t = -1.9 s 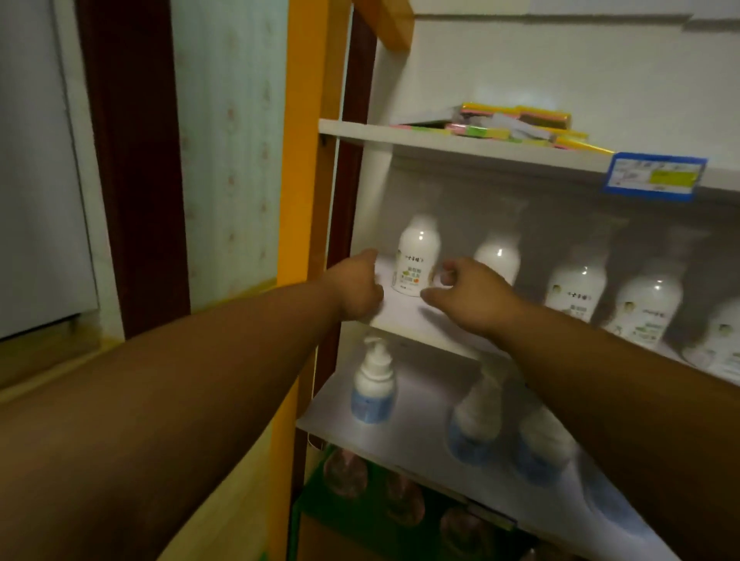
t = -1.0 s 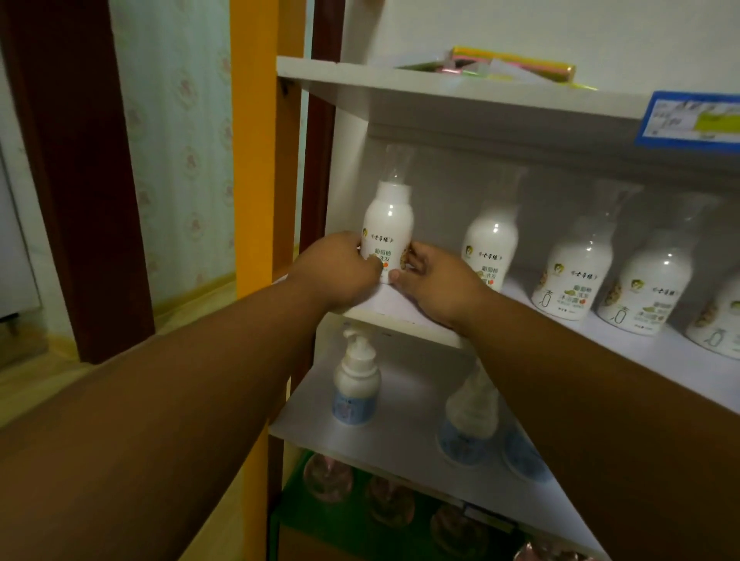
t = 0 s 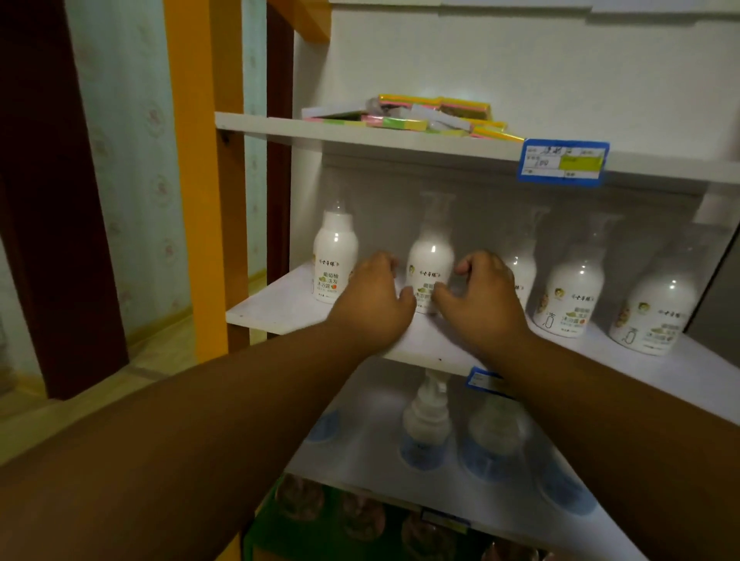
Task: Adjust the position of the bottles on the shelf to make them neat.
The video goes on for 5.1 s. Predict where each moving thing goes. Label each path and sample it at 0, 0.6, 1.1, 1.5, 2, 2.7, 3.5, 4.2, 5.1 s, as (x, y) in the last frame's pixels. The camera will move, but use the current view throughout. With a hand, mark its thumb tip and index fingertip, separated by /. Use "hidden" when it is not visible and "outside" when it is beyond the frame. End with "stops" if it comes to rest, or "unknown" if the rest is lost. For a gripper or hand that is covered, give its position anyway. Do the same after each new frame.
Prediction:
white pump bottle with clear cap: (430, 264) (430, 263) (417, 264) (409, 263) stops
white pump bottle with clear cap: (519, 270) (519, 270) (519, 270) (519, 270) (519, 270) (519, 270) (508, 277) (488, 275) (486, 277)
left hand: (413, 286)/(399, 260) (421, 309)/(418, 285) (409, 298)/(395, 288) (394, 299)/(385, 290) (411, 307)/(397, 293) (406, 293)/(389, 256) (506, 330)/(493, 300) (486, 310)/(476, 298) (471, 311)/(476, 301)
right hand: (434, 287)/(455, 275) (425, 298)/(437, 279) (413, 301)/(426, 274) (415, 301)/(415, 272) (416, 298)/(420, 281) (457, 267)/(455, 264) (507, 304)/(526, 303) (490, 301)/(514, 294) (487, 308)/(505, 293)

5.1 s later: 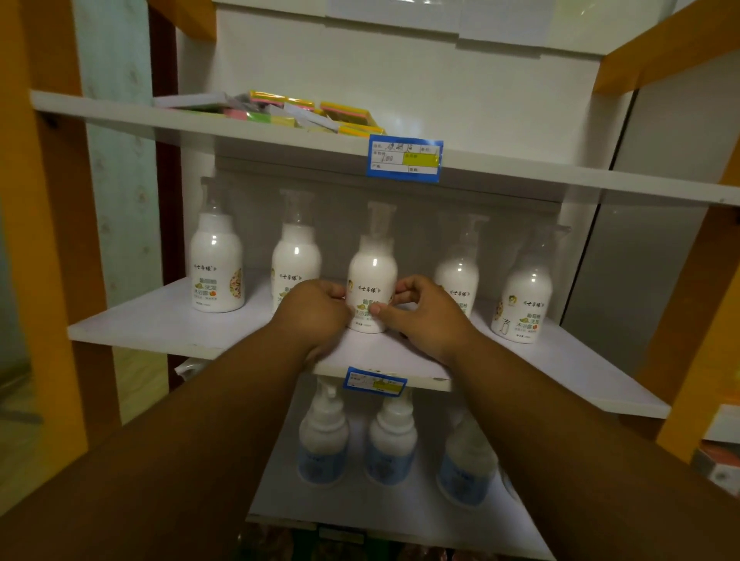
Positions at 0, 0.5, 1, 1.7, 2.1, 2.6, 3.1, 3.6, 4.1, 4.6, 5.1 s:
white pump bottle with clear cap: (457, 279) (457, 279) (457, 279) (459, 283) (452, 282) (447, 283) (438, 285) (440, 285) stops
left hand: (355, 311)/(362, 301) (355, 300)/(354, 295) (355, 299)/(354, 298) (469, 293)/(462, 265) (459, 313)/(449, 306) (443, 334)/(441, 319) (431, 340)/(438, 325) (436, 343)/(443, 328) (440, 345)/(444, 321) (431, 327)/(433, 318) (524, 333)/(527, 307)
right hand: (368, 307)/(392, 292) (367, 303)/(386, 298) (365, 311)/(387, 299) (455, 302)/(478, 281) (444, 314)/(464, 294) (434, 312)/(452, 293) (435, 314)/(444, 295) (447, 306)/(447, 293) (452, 304)/(449, 291) (491, 283)/(501, 264) (524, 314)/(536, 287)

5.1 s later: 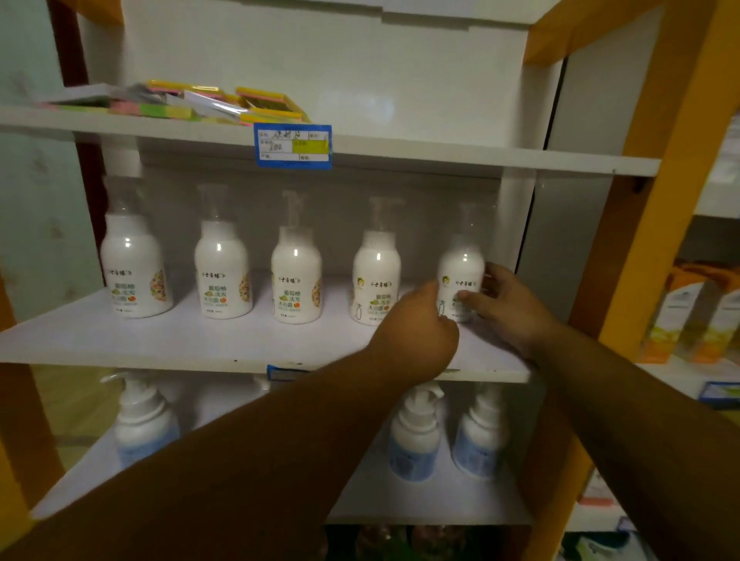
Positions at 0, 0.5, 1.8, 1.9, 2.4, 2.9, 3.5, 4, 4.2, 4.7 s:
white pump bottle with clear cap: (460, 274) (464, 275) (462, 276) (462, 276) (439, 276) stops
left hand: (447, 314)/(453, 288) (452, 315)/(465, 298) (439, 303)/(452, 302) (440, 302)/(455, 301) (261, 321)/(285, 303) (270, 335)/(277, 324) (277, 329)/(280, 303) (271, 322)/(277, 293) (309, 306)/(328, 275) (359, 325)/(374, 303)
right hand: (458, 295)/(473, 266) (466, 296)/(465, 281) (462, 300)/(469, 281) (462, 300)/(472, 278) (472, 287)/(481, 262) (307, 301)/(314, 295) (307, 302)/(311, 304) (330, 276)/(322, 277) (400, 259)/(396, 253) (393, 308)/(384, 304)

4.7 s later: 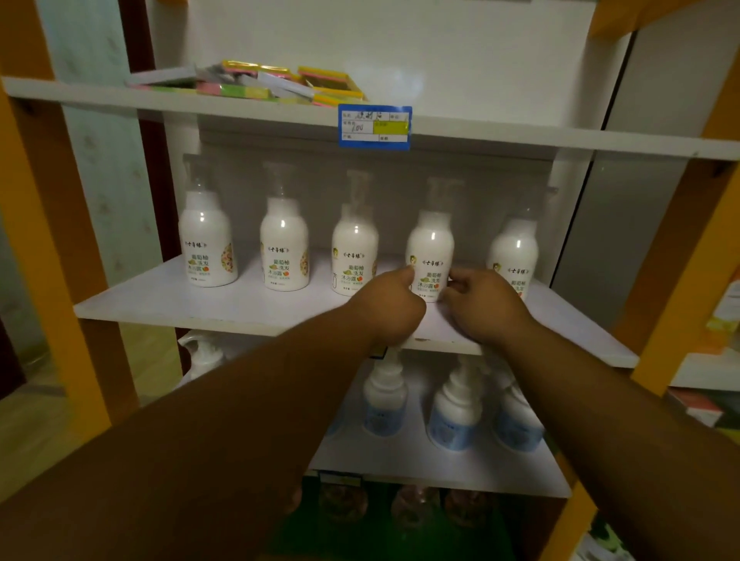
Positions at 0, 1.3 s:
left hand: (415, 302)/(427, 281) (505, 304)/(512, 289)
right hand: (444, 287)/(434, 283) (515, 279)/(508, 274)

